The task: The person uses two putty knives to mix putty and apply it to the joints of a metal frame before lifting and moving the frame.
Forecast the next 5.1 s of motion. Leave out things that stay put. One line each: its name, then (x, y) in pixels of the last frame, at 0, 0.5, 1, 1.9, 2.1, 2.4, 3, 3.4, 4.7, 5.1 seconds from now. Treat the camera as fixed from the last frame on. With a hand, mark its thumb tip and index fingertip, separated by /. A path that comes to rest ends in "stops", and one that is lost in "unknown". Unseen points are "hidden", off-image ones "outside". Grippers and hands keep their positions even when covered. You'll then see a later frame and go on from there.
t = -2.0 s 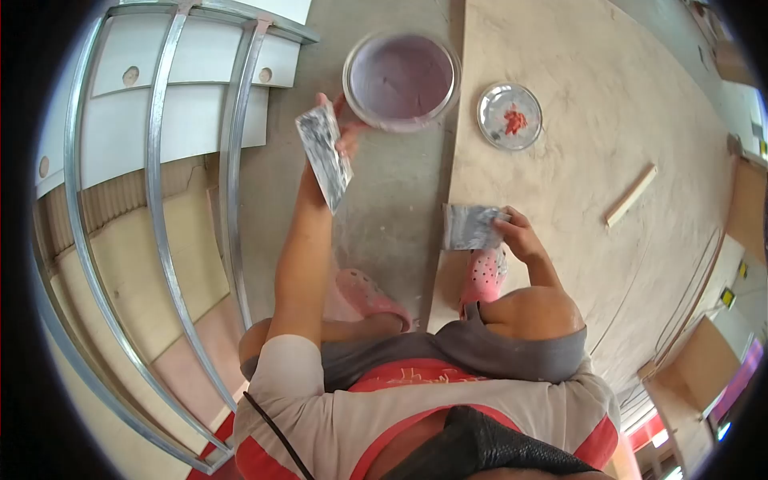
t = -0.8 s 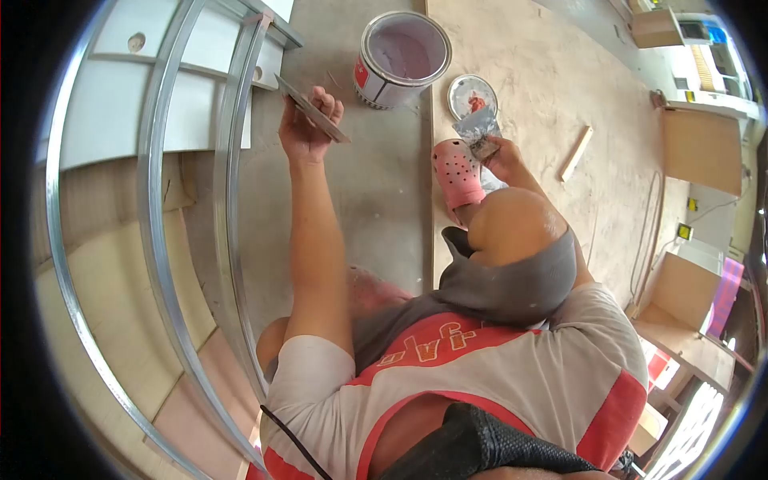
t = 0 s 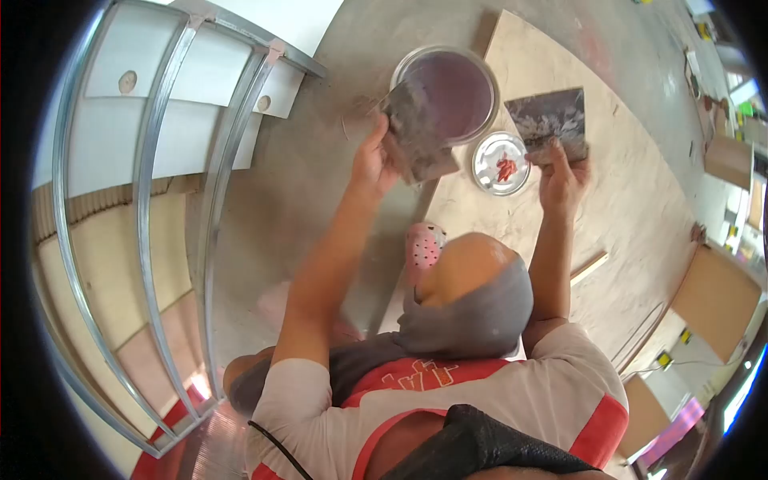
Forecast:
wide putty knife with wooden grip: (415, 132) (319, 164) (322, 185) (298, 196) (306, 188) (282, 213) (166, 314) (132, 336) (140, 370) (151, 384)
stained metal putty knife: (548, 125) (452, 53) (460, 57) (471, 39) (477, 29) (475, 89) (213, 357) (287, 230) outside (211, 451)
left hand: (378, 116)/(403, 109) (288, 179)/(298, 162) (312, 209)/(318, 168) (300, 217)/(303, 177) (307, 210)/(310, 172) (282, 243)/(285, 194) (210, 341)/(162, 302) (171, 355)/(132, 327) (163, 389)/(128, 351) (183, 401)/(140, 370)
right hand: (556, 141)/(561, 136) (457, 53)/(460, 37) (486, 62)/(482, 41) (487, 44)/(484, 26) (499, 47)/(505, 34) (502, 133)/(529, 98) (293, 368)/(218, 398) (357, 278)/(325, 251) outside (255, 438)/(199, 469)

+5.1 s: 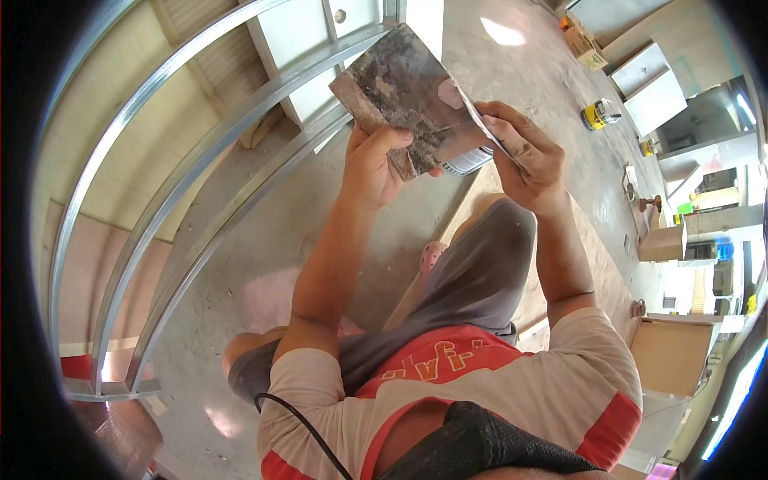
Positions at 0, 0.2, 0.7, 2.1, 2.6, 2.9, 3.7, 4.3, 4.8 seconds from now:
wide putty knife with wooden grip: (406, 100) (420, 109) (392, 104) (454, 147) (457, 149) (486, 150) (427, 62) (484, 102) (439, 76)
stained metal putty knife: (486, 125) (479, 115) (547, 207) (508, 231) (516, 228) (546, 178) (524, 135) (513, 137) (546, 97)
left hand: (403, 134)/(409, 89) (415, 144)/(424, 102) (385, 133)/(392, 104) (449, 170)/(448, 146) (454, 164)/(449, 149) (480, 157)/(482, 149) (426, 84)/(422, 60) (484, 130)/(479, 112) (450, 121)/(451, 82)
right hand: (495, 148)/(484, 118) (498, 135)/(481, 109) (553, 215)/(556, 206) (515, 243)/(509, 232) (520, 235)/(516, 220) (548, 189)/(546, 173) (544, 143)/(544, 118) (534, 127)/(530, 110) (568, 110)/(572, 89)

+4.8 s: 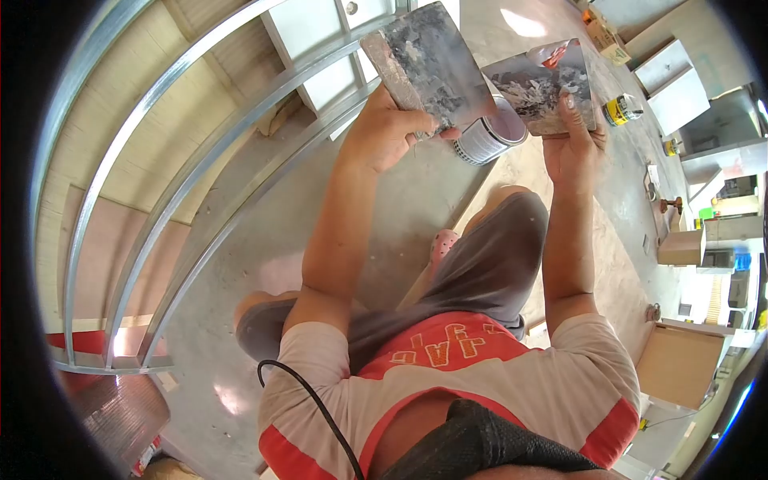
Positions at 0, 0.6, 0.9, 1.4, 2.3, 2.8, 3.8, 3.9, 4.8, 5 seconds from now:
wide putty knife with wooden grip: (426, 68) (419, 76) (408, 69) (421, 76) (391, 53) (431, 66) (415, 71) (416, 72) (395, 68) (391, 66)
stained metal putty knife: (542, 88) (480, 80) (510, 84) (499, 36) (490, 115) (501, 108) (496, 41) (490, 51) (481, 35) (460, 40)
left hand: (437, 114)/(441, 74) (418, 110)/(418, 75) (394, 97)/(412, 62) (410, 97)/(416, 67) (404, 92)/(387, 45) (424, 111)/(424, 67) (412, 98)/(406, 56) (412, 100)/(407, 58) (386, 87)/(391, 53) (387, 84)/(392, 49)
right hand: (566, 102)/(571, 79) (493, 108)/(479, 82) (521, 97)/(500, 74) (516, 82)/(487, 64) (515, 120)/(508, 95) (543, 111)/(539, 75) (517, 88)/(493, 63) (513, 98)/(490, 75) (504, 64)/(480, 40) (491, 78)/(461, 56)

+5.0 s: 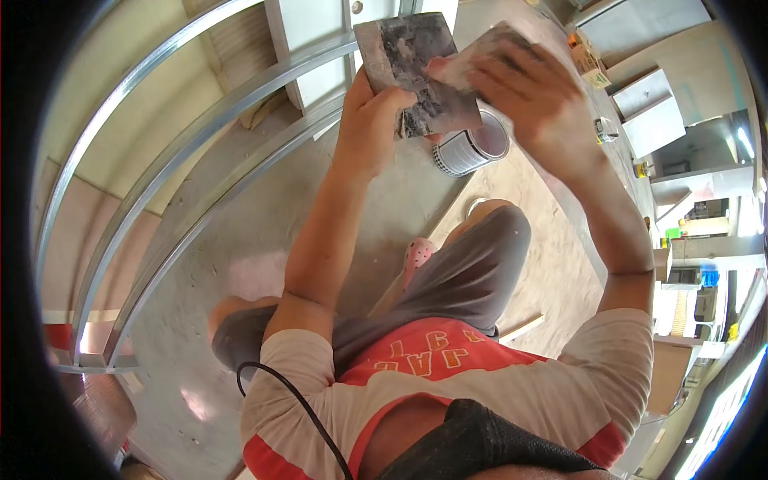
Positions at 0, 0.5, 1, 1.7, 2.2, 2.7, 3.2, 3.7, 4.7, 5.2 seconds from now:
wide putty knife with wooden grip: (414, 73) (403, 61) (364, 47) (452, 79) (440, 78) (434, 79) (435, 81) (435, 82) (416, 64) (465, 84)
stained metal putty knife: (487, 60) (482, 70) (521, 109) (489, 144) (509, 117) (540, 79) (535, 75) (517, 96) (516, 155) (495, 159)
left hand: (410, 90)/(415, 56) (388, 87)/(391, 45) (371, 87)/(345, 35) (432, 127)/(436, 83) (413, 102)/(429, 55) (428, 106)/(424, 65) (432, 106)/(430, 70) (438, 116)/(438, 75) (420, 101)/(397, 58) (461, 126)/(456, 97)
right hand: (510, 100)/(487, 76) (509, 89)/(493, 50) (540, 112)/(534, 99) (503, 140)/(499, 122) (517, 129)/(510, 98) (552, 120)/(538, 92) (543, 122)/(530, 92) (540, 132)/(529, 109) (536, 163)/(536, 141) (511, 158)/(513, 139)

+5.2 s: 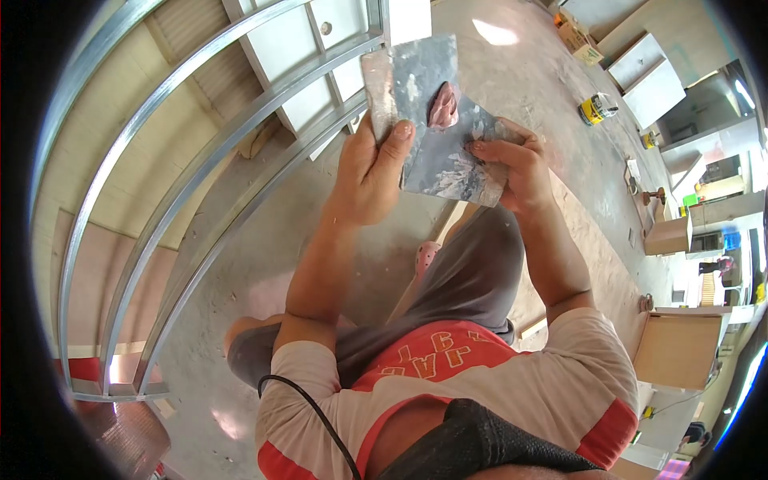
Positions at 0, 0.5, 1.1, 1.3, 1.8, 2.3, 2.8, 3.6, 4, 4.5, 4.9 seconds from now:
wide putty knife with wooden grip: (409, 86) (377, 88) (362, 87) (360, 90) (366, 91) (322, 83) (391, 88) (248, 80) (358, 65) (344, 69) (350, 46)
stained metal putty knife: (461, 154) (452, 107) (463, 49) (460, 52) (431, 85) (484, 129) (462, 150) (432, 95) (282, 177) (261, 175) (266, 121)
left hand: (409, 129)/(406, 100) (367, 111)/(365, 74) (364, 109)/(355, 80) (362, 111)/(354, 85) (356, 110)/(355, 79) (332, 105)/(309, 76) (377, 128)/(378, 95) (223, 100)/(237, 64) (328, 104)/(352, 91) (309, 88)/(329, 75) (328, 63)/(358, 55)
right hand: (478, 149)/(476, 130) (471, 135)/(451, 111) (492, 94)/(461, 66) (483, 99)/(453, 78) (472, 115)/(439, 91) (501, 128)/(497, 110) (496, 142)/(492, 117) (454, 112)/(428, 80) (324, 213)/(289, 177) (402, 60)/(366, 36) (407, 48)/(367, 34)

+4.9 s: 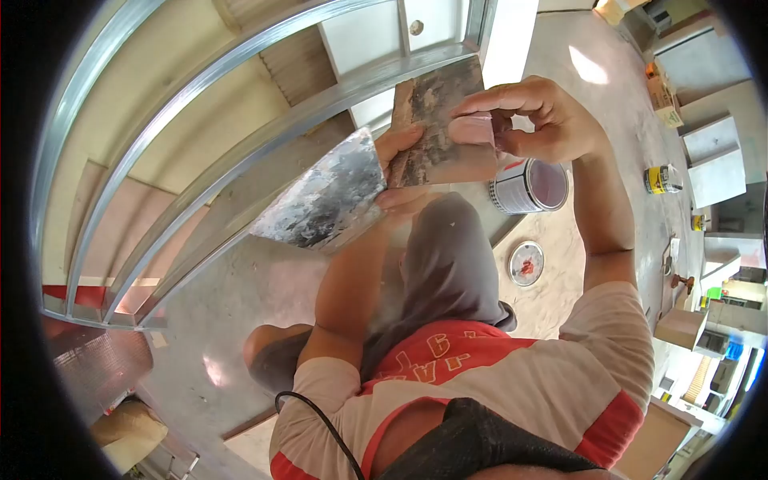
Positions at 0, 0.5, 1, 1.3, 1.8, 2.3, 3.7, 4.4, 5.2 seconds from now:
wide putty knife with wooden grip: (442, 122) (442, 100) (384, 92) (357, 109) (368, 105) (359, 100) (365, 114) (384, 116) (372, 109)
stained metal putty knife: (324, 196) (339, 168) (297, 178) (282, 202) (295, 193) (292, 187) (302, 195) (313, 196) (314, 200)
left hand: (410, 132)/(448, 141) (417, 116)/(456, 95) (356, 111)/(397, 87) (330, 129)/(367, 106) (336, 131)/(365, 117) (333, 118)/(364, 105) (335, 142)/(354, 116) (349, 148)/(370, 121) (352, 129)/(380, 122)
right hand: (506, 137)/(466, 112) (521, 127)/(496, 96) outside outside outside outside outside outside (489, 118)/(441, 98)

